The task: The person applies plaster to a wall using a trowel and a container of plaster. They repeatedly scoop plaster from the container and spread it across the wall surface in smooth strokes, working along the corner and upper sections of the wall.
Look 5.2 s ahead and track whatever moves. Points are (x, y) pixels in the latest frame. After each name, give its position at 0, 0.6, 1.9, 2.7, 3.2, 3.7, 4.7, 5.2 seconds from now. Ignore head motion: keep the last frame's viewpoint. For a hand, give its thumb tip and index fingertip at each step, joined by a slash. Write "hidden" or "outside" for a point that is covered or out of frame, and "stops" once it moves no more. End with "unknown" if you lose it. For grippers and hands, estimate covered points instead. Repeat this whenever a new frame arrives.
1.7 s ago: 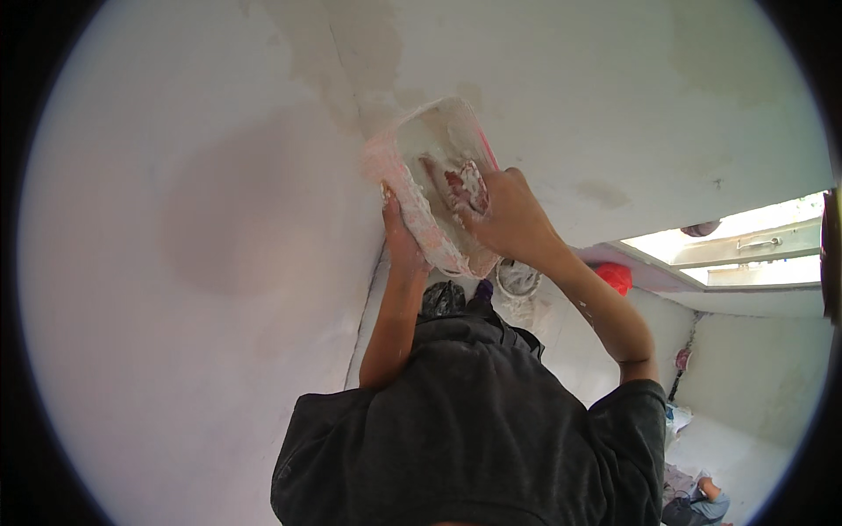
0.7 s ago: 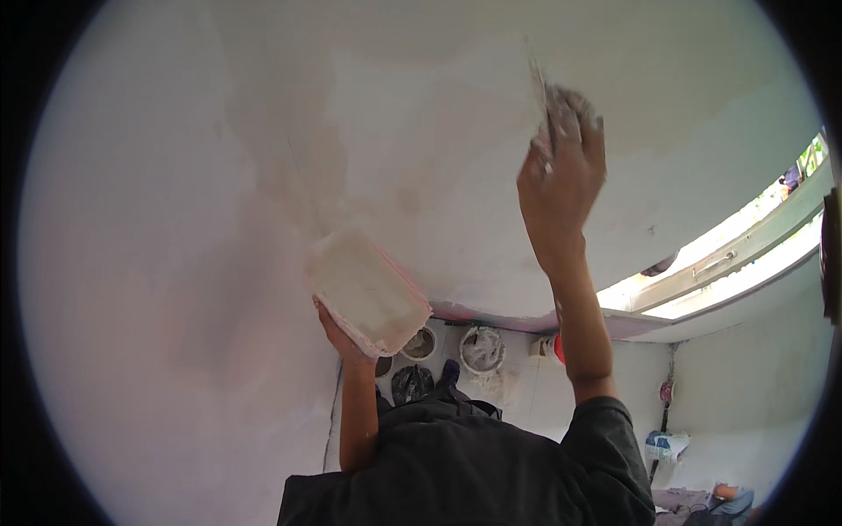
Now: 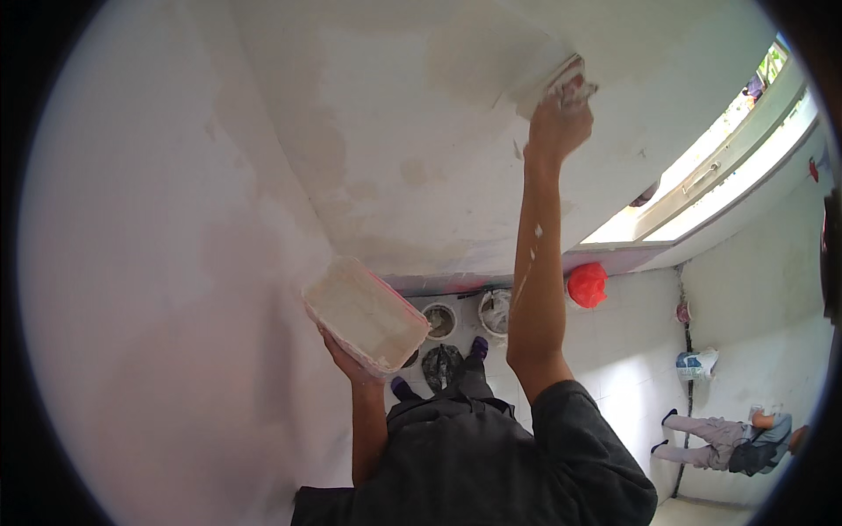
pink plastic plaster container: (366, 316) (438, 237) (423, 254) (411, 268) (396, 287) (388, 296) (390, 300) (381, 307)
red plaster-covered trowel: (555, 83) (564, 22) (593, 44) (570, 40) (449, 51) (522, 58) (496, 77) (391, 140)
left hand: (324, 326)/(336, 298) (399, 247)/(411, 225) (387, 266)/(396, 240) (374, 280)/(384, 253) (360, 297)/(367, 269) (349, 305)/(357, 278) (352, 315)/(361, 288) (348, 321)/(358, 293)
right hand: (552, 90)/(555, 89) (559, 29)/(564, 6) (575, 54)/(582, 21) (556, 44)/(558, 48) (450, 77)/(436, 47) (513, 68)/(512, 61) (474, 93)/(485, 60) (403, 147)/(383, 125)

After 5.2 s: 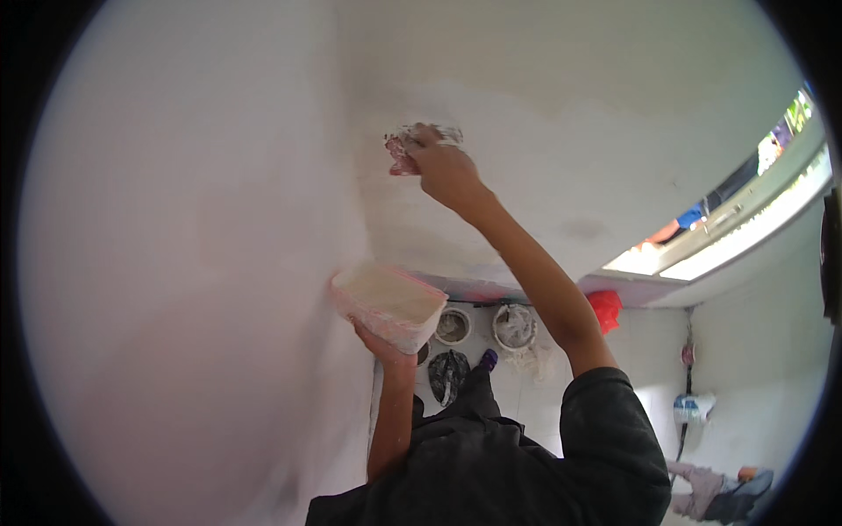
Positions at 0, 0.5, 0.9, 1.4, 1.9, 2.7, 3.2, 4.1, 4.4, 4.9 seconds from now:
pink plastic plaster container: (388, 306) (422, 296) (419, 294) (429, 283) (426, 283) (442, 263) (430, 262) (438, 252) (429, 258) (417, 270)
red plaster-covered trowel: (418, 145) (539, 167) (528, 99) (563, 158) (619, 127) (658, 172) (658, 138) (622, 137) (573, 169) (579, 133)
left hand: (354, 316)/(367, 289) (384, 299)/(395, 275) (383, 299)/(391, 275) (398, 288)/(409, 268) (394, 287)/(406, 266) (409, 265)/(421, 243) (398, 263)/(411, 239) (404, 251)/(416, 229) (398, 262)/(410, 241) (385, 270)/(400, 247)
right hand: (430, 153)/(413, 129) (546, 177)/(551, 155) (518, 117)/(523, 94) (553, 171)/(561, 155) (599, 134)/(600, 124) (655, 173)/(653, 165) (643, 144)/(652, 119) (627, 153)/(629, 124) (555, 188)/(567, 165) (576, 155)/(581, 143)

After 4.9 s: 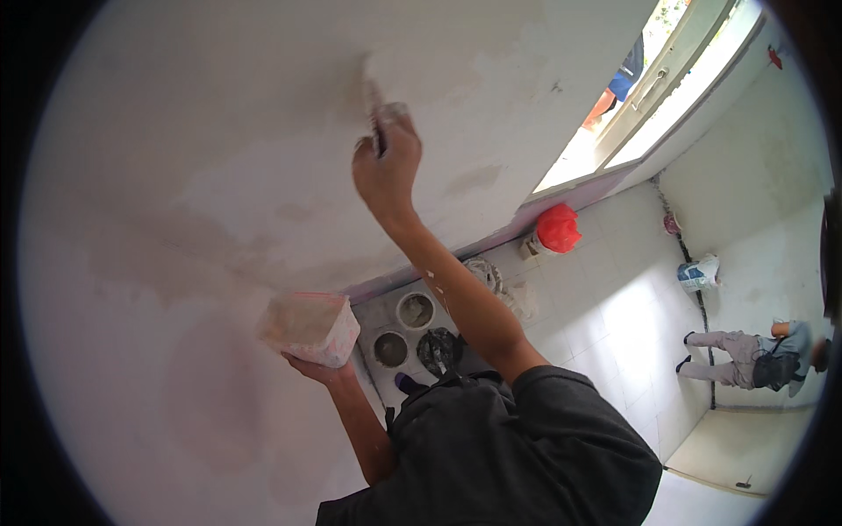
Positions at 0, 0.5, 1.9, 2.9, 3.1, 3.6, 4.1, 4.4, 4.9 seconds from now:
pink plastic plaster container: (309, 327) (316, 319) (336, 309) (310, 338) (312, 348) (298, 374) (298, 379) (311, 363) (306, 373)
red plaster-covered trowel: (376, 105) (456, 113) (532, 94) (397, 89) (358, 163) (410, 134) (532, 121) (488, 105) (403, 95)
left hand: (280, 346)/(284, 315) (287, 338)/(292, 309) (303, 326)/(308, 296) (286, 357)/(288, 329) (287, 367)/(288, 340) (278, 399)/(275, 371) (278, 398)/(277, 373) (290, 383)/(290, 357) (288, 390)/(287, 369)
right hand: (385, 134)/(385, 115) (460, 131)/(473, 101) (528, 99)/(529, 85) (398, 121)/(392, 92) (348, 180)/(330, 148) (391, 159)/(398, 141) (517, 133)/(521, 113) (487, 111)/(489, 96) (378, 141)/(376, 130)

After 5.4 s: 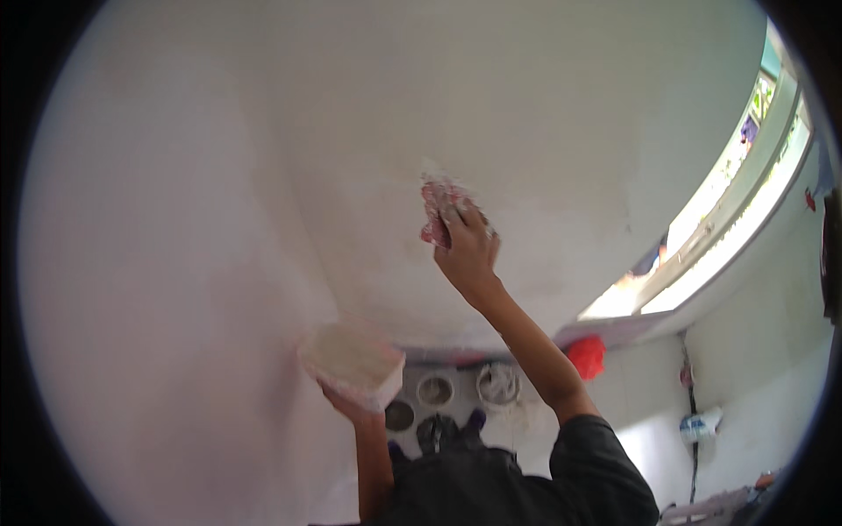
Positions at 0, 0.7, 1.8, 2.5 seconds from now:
pink plastic plaster container: (351, 366) (352, 371) (359, 386) (376, 386)
red plaster-covered trowel: (449, 209) (478, 142) (348, 205) (475, 302)
left hand: (318, 376)/(328, 348) (315, 383)/(326, 358) (322, 396)/(334, 373) (332, 389)/(348, 360)
right hand: (431, 226)/(433, 203) (443, 167)/(456, 154) (356, 221)/(354, 190) (487, 321)/(480, 300)

